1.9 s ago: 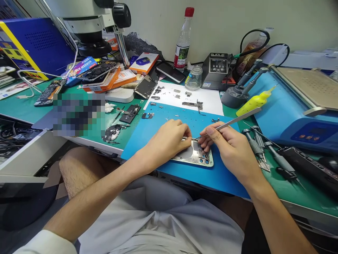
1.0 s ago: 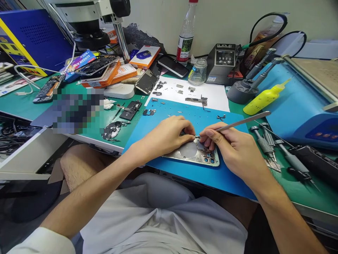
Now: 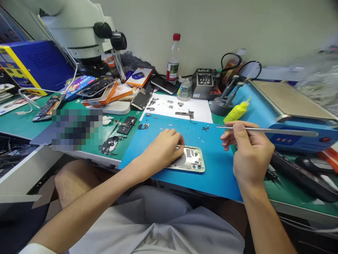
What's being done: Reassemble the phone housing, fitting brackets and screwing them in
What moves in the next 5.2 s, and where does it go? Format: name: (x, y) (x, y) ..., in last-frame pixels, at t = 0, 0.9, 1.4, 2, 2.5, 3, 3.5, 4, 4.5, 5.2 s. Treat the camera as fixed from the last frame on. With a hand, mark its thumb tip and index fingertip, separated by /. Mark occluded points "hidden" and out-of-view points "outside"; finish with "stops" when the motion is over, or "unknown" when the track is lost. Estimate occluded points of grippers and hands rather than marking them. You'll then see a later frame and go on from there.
metal tweezers: (267, 131) (275, 144) (242, 141) (229, 143) (229, 139) (222, 141) (219, 142) (226, 135) (206, 126) (202, 126)
left hand: (181, 144)/(181, 146) (207, 138)/(206, 143) unknown
right hand: (237, 121)/(226, 124) (257, 127)/(236, 127) (229, 133)/(217, 135) (217, 141)/(202, 142) (207, 138)/(199, 140) (202, 139)/(194, 142) (198, 141)/(192, 145) (204, 136)/(199, 142) (192, 130)/(191, 141) (189, 131)/(189, 142)

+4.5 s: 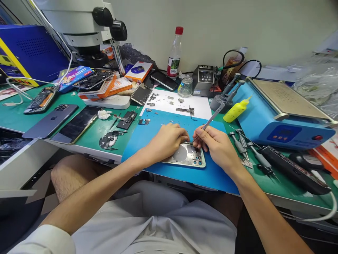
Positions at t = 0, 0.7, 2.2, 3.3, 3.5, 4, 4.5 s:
metal tweezers: (209, 122) (205, 122) (227, 123) (209, 123) (207, 124) (205, 123) (204, 124)
left hand: (186, 135)/(187, 141) (185, 136)/(186, 142) (189, 129)/(187, 138) (186, 136)/(187, 142) stops
right hand: (195, 126)/(193, 137) (192, 127)/(191, 138) (204, 128)/(198, 136) (195, 129)/(193, 139) (193, 130)/(192, 140) stops

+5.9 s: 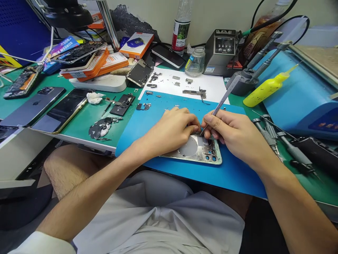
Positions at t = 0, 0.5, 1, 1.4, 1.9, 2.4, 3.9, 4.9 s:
metal tweezers: (220, 104) (223, 105) (221, 104) (223, 105) (226, 105) (239, 112) (335, 131) (299, 122)
left hand: (196, 126)/(198, 131) (196, 125)/(197, 132) (198, 132)/(196, 131) (198, 131)/(193, 130) (199, 131)/(198, 132) (197, 132)/(197, 133) (201, 130)/(199, 134) (217, 119)/(216, 122)
right hand: (202, 114)/(203, 129) (205, 113)/(205, 129) (205, 113)/(207, 131) (206, 113)/(205, 130) (208, 114)/(207, 130) (217, 120)/(209, 133) (292, 109)/(284, 97) (293, 120)/(335, 97)

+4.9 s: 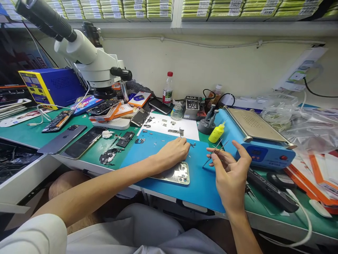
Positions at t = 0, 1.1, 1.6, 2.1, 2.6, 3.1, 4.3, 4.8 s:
metal tweezers: (217, 154) (198, 147) (196, 149) (195, 152) (199, 149) (186, 147) (194, 147) (189, 151)
left hand: (186, 151)/(186, 153) (170, 149)/(169, 149) (172, 154)/(171, 151) (171, 156)/(166, 154) (168, 157)/(169, 152) (164, 155)/(171, 158) (167, 165)/(171, 161) (167, 166)/(169, 164)
right hand: (212, 153)/(228, 142) (182, 149)/(188, 146) (180, 151)/(182, 152) (175, 155)/(178, 155) (179, 152)/(181, 153) (174, 155)/(173, 155) (177, 152)/(179, 153) (175, 156)/(174, 157)

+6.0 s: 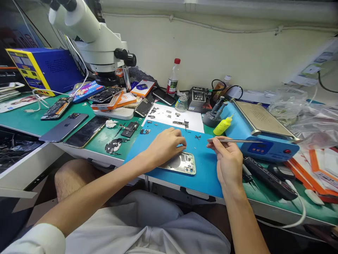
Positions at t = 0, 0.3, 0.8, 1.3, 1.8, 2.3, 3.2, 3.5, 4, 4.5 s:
metal tweezers: (233, 141) (241, 144) (219, 142) (211, 142) (214, 138) (201, 144) (208, 142) (204, 148) (201, 148) (233, 145)
tiny metal bracket: hidden hidden (186, 144) (186, 144) (188, 147) (181, 151) hidden hidden hidden hidden
left hand: (185, 147)/(184, 148) (196, 146)/(194, 150) (187, 141)/(186, 142) (184, 145)/(179, 142) (178, 143)/(182, 139) (176, 145)/(180, 150) (179, 156)/(182, 153) (180, 160)/(180, 157) (179, 159)/(177, 158) (170, 176)/(174, 155)
right hand: (214, 137)/(215, 138) (217, 138)/(218, 139) (199, 142)/(198, 141) (193, 140)/(191, 142) (192, 143)/(191, 143) (186, 149)/(183, 149) (190, 147)/(189, 148) (189, 149)/(187, 151) (188, 150)/(185, 152) (206, 146)/(204, 146)

